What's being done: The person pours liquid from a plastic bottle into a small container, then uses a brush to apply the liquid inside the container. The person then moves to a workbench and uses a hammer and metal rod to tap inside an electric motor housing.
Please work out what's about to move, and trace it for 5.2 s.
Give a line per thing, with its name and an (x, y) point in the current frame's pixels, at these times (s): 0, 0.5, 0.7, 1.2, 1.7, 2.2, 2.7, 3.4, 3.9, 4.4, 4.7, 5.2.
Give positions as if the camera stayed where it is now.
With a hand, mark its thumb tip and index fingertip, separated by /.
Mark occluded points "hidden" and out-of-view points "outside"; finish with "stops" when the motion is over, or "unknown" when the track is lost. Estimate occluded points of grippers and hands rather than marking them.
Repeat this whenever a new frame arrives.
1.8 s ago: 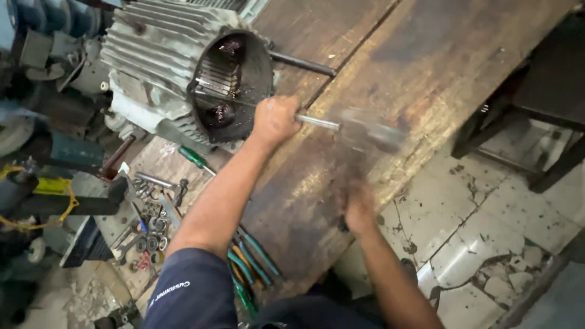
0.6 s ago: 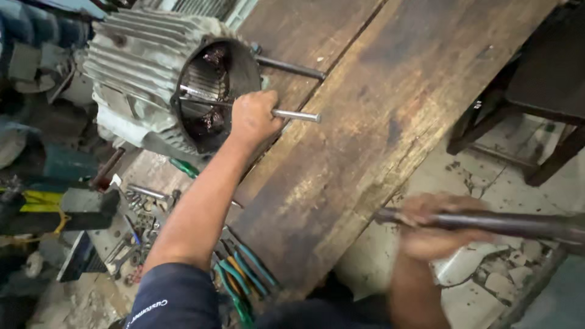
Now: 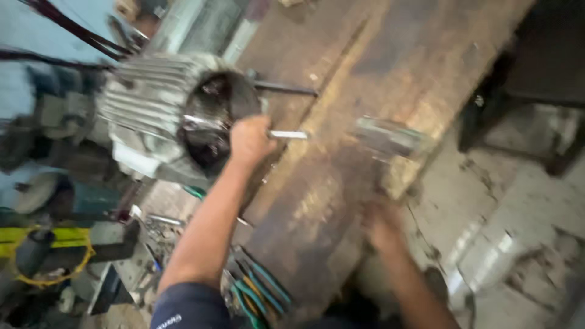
hammer with dark handle: (384, 164) (525, 206) (338, 173) (431, 172) (508, 219) (522, 213) (419, 189) (430, 194) (390, 163) (413, 175) (459, 167) (492, 183)
right hand: (383, 197)/(376, 196) (455, 217)/(427, 213) (366, 201)/(355, 206) (422, 196)/(399, 197) (483, 229)/(449, 213) (470, 228)/(441, 214) (397, 201)/(374, 203) (398, 207)/(377, 199) (392, 190)/(376, 190) (404, 200)/(391, 201) (464, 199)/(433, 195) (437, 203)/(421, 196)

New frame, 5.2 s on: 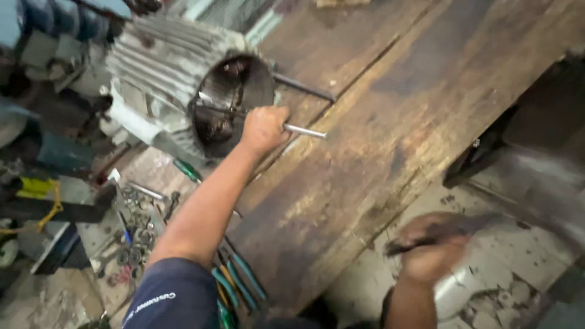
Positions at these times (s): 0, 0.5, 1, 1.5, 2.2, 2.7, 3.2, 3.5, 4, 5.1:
hammer with dark handle: (484, 223) (514, 240) (483, 249) (351, 184) (338, 183) (426, 196) (435, 217) (388, 198) (510, 275) (443, 219)
long silver metal rod: (262, 122) (262, 125) (259, 124) (260, 126) (257, 122) (254, 123) (256, 126) (256, 124) (254, 121) (248, 124)
left hand: (288, 129)/(280, 122) (287, 130)/(281, 128) (280, 130)/(275, 124) (284, 134)/(276, 129) (277, 132)/(274, 125) (277, 133)/(272, 125) (275, 132)/(272, 125) (275, 130)/(272, 123) (274, 126)/(269, 120) (265, 129)/(263, 121)
right hand: (429, 231)/(415, 221) (455, 249)/(419, 232) (408, 235)/(392, 222) (373, 212)/(364, 206) (355, 215)/(345, 217) (399, 221)/(383, 216) (371, 219)/(362, 209) (374, 224)/(366, 222) (466, 266)/(442, 241) (358, 216)/(348, 211)

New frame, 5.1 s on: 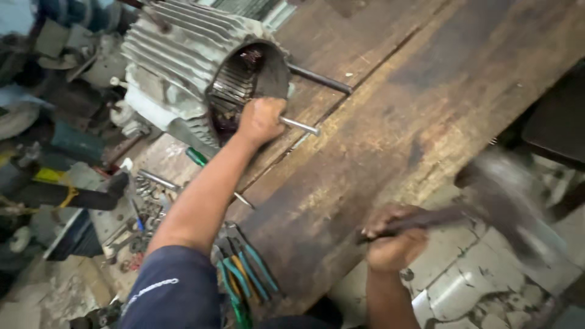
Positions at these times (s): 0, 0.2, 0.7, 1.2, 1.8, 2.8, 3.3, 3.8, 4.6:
hammer with dark handle: (462, 214) (306, 163) (441, 184) (389, 170) (358, 173) (459, 212) (334, 154) (372, 166) (361, 172)
long silver metal rod: (262, 113) (257, 108) (260, 108) (250, 91) (260, 104) (261, 105) (262, 109) (261, 106) (252, 101)
left hand: (280, 119)/(278, 112) (277, 114)/(273, 108) (282, 111)/(277, 106) (278, 95)/(268, 91) (281, 108)/(276, 103) (284, 108)/(276, 103) (280, 114)/(278, 108) (280, 111)/(277, 104) (274, 105)/(268, 100)
right hand: (373, 210)/(363, 204) (327, 206)/(326, 206) (424, 216)/(421, 217) (376, 202)/(367, 203) (365, 200)/(362, 196) (409, 208)/(382, 197) (346, 186)/(337, 197) (358, 189)/(348, 185) (356, 188)/(343, 184)

